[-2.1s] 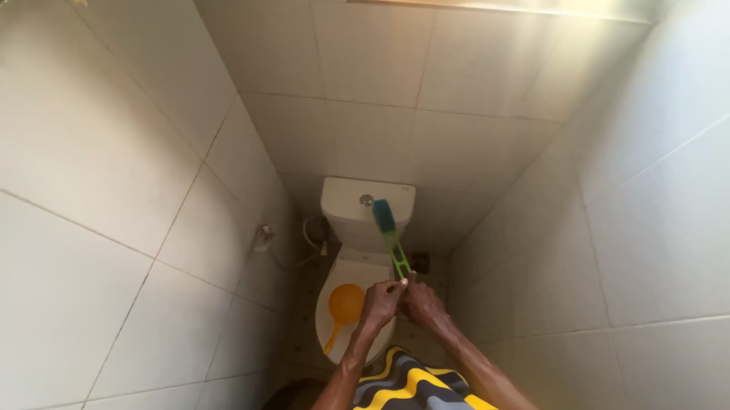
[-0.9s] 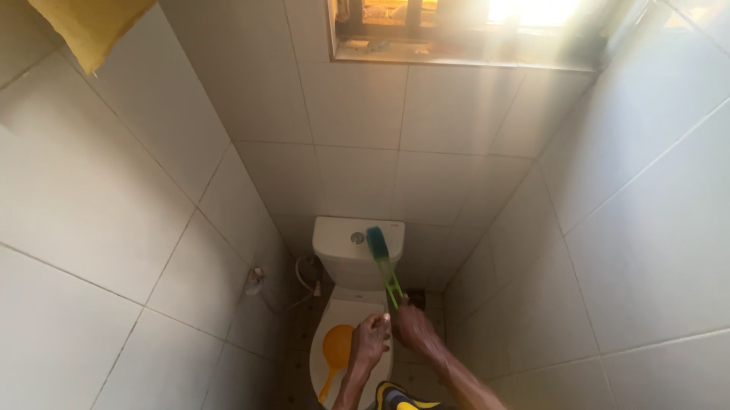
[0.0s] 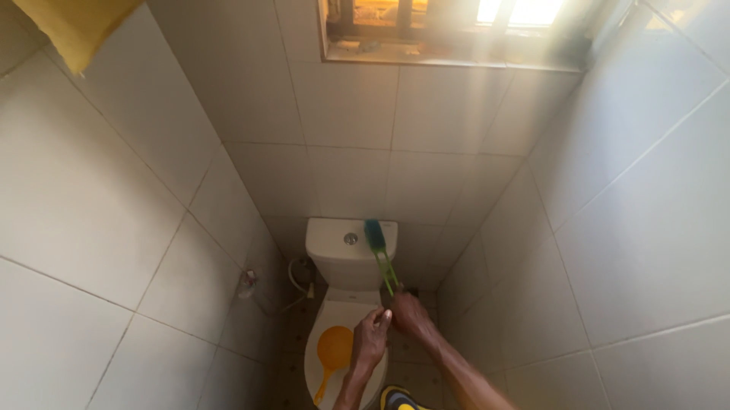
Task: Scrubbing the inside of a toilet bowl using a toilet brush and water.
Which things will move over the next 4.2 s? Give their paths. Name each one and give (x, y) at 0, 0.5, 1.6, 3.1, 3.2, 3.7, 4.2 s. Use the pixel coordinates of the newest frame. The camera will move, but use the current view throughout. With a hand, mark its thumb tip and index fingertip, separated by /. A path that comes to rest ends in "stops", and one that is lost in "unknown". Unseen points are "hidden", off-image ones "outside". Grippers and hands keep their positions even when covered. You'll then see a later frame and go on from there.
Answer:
green toilet brush with teal bristles: (383, 259) (377, 243) (390, 245) (393, 258) (393, 253) (395, 255) (396, 259)
left hand: (391, 310)/(382, 303) (389, 308)/(379, 300) (399, 315)/(388, 308) (400, 320)/(392, 315) (401, 322)/(392, 315) (396, 318)/(387, 308) (396, 318)/(386, 310)
right hand: (392, 307)/(397, 306) (386, 288)/(392, 290) (398, 292)/(408, 279) (404, 307)/(415, 288) (402, 299)/(413, 281) (404, 295)/(412, 288) (406, 307)/(417, 287)

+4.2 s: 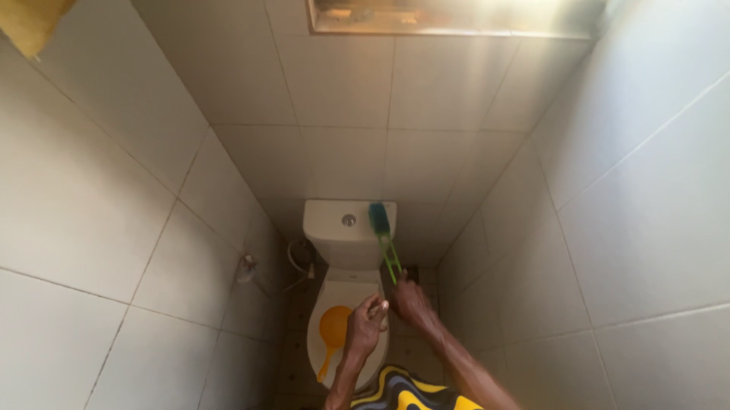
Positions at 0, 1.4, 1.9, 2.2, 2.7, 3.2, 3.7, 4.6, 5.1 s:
green toilet brush with teal bristles: (387, 241) (380, 252) (380, 251) (375, 248) (374, 248) (368, 244) (359, 243) (336, 215) (329, 212)
left hand: (387, 302)/(377, 293) (389, 295)/(380, 288) (381, 294)/(374, 287) (378, 295)/(372, 288) (379, 292)/(374, 285) (375, 290)/(370, 285) (368, 293)/(362, 287) (370, 300)/(365, 293) (359, 306)/(352, 299)
right hand: (397, 289)/(407, 269) (398, 288)/(397, 299) (412, 302)/(406, 277) (409, 293)/(405, 270) (417, 289)/(407, 265) (409, 281)/(399, 262) (391, 277)/(387, 265) (359, 251)/(363, 236) (353, 244)/(356, 230)

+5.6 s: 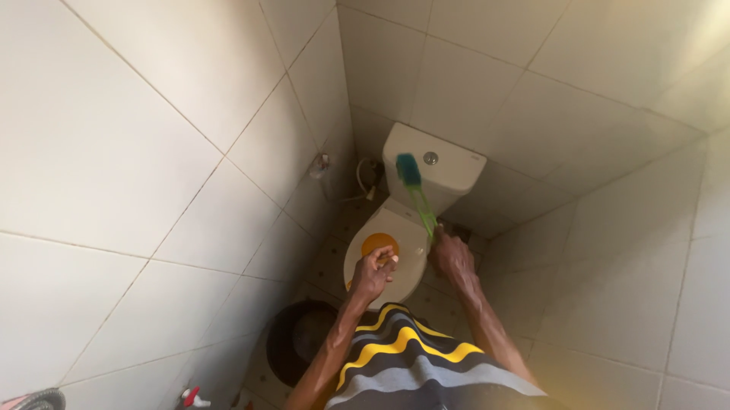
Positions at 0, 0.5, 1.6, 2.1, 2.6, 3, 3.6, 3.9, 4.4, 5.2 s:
green toilet brush with teal bristles: (417, 195) (414, 197) (414, 193) (398, 190) (400, 190) (401, 173) (404, 184) (413, 206) (426, 204) (441, 190)
left hand: (396, 256)/(391, 245) (406, 251)/(400, 240) (395, 249)/(390, 239) (400, 252)/(394, 241) (407, 250)/(405, 238) (403, 248)/(398, 239) (402, 255)/(397, 247) (402, 254)/(395, 246) (400, 254)/(394, 244) (422, 255)/(418, 244)
right hand: (440, 238)/(439, 228) (442, 240)/(443, 240) (432, 231)/(434, 241) (412, 241)/(418, 227) (409, 239)/(416, 232) (411, 222)/(415, 216) (415, 239)/(419, 230) (424, 261)/(430, 248) (440, 256)/(438, 250) (440, 240)/(451, 227)

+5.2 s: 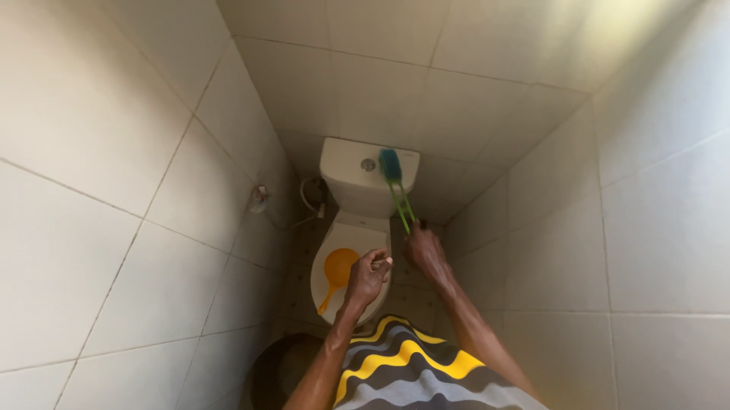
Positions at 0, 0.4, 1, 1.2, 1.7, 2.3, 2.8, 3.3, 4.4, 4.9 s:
green toilet brush with teal bristles: (398, 189) (401, 205) (397, 205) (395, 190) (392, 202) (398, 203) (399, 212) (392, 215) (395, 211) (398, 202)
right hand: (408, 238)/(416, 222) (419, 256)/(421, 240) (413, 250)/(413, 249) (409, 240)/(414, 222) (409, 248)/(413, 232) (411, 254)/(414, 233) (417, 260)/(420, 242) (407, 258)/(408, 260) (403, 258)/(414, 238) (409, 250)/(417, 232)

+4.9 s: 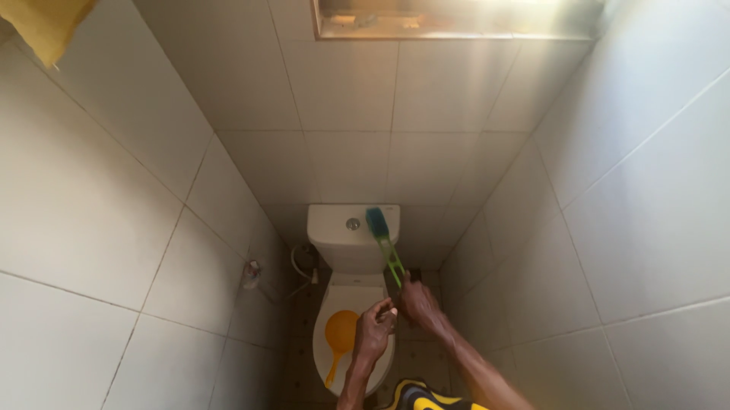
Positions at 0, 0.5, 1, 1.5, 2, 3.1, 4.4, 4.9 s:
green toilet brush with teal bristles: (387, 246) (387, 239) (379, 241) (385, 243) (401, 234) (411, 233) (392, 242) (386, 242)
left hand: (396, 309)/(390, 298) (398, 309)/(392, 298) (391, 305)/(384, 295) (391, 302)/(389, 294) (394, 299)/(390, 290) (404, 296)/(400, 284) (404, 299)/(402, 288) (403, 297)/(397, 290)
right hand: (405, 291)/(410, 272) (400, 284)/(406, 274) (394, 286)/(400, 272) (404, 287)/(405, 267) (414, 276)/(421, 266) (418, 274)/(425, 272) (409, 291)/(412, 284) (400, 283)/(407, 283)

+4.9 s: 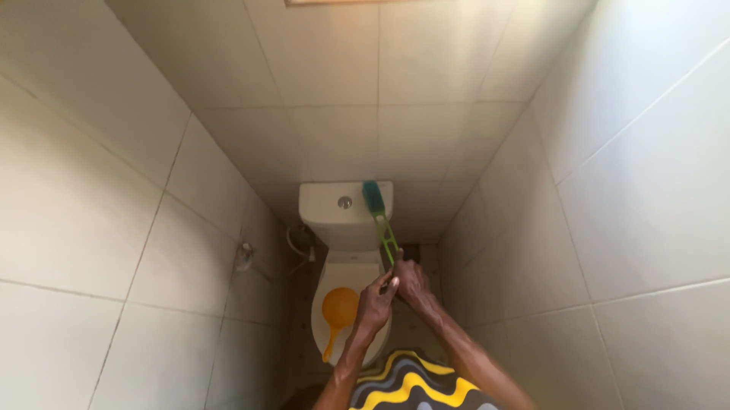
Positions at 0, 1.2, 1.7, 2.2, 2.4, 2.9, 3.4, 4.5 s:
green toilet brush with teal bristles: (382, 221) (371, 232) (370, 231) (372, 227) (375, 245) (372, 240) (365, 231) (358, 212)
left hand: (398, 279)/(392, 271) (390, 284)/(386, 274) (385, 290)/(381, 283) (385, 291)/(380, 287) (384, 290)/(379, 287) (378, 282)/(376, 279) (372, 288)/(366, 288) (366, 288)/(359, 288)
right hand: (397, 262)/(404, 262) (390, 275)/(391, 266) (386, 273)/(392, 265) (389, 273)/(395, 258) (395, 289)/(397, 275) (389, 288)/(392, 273) (385, 273)/(389, 261) (372, 262)/(374, 256)

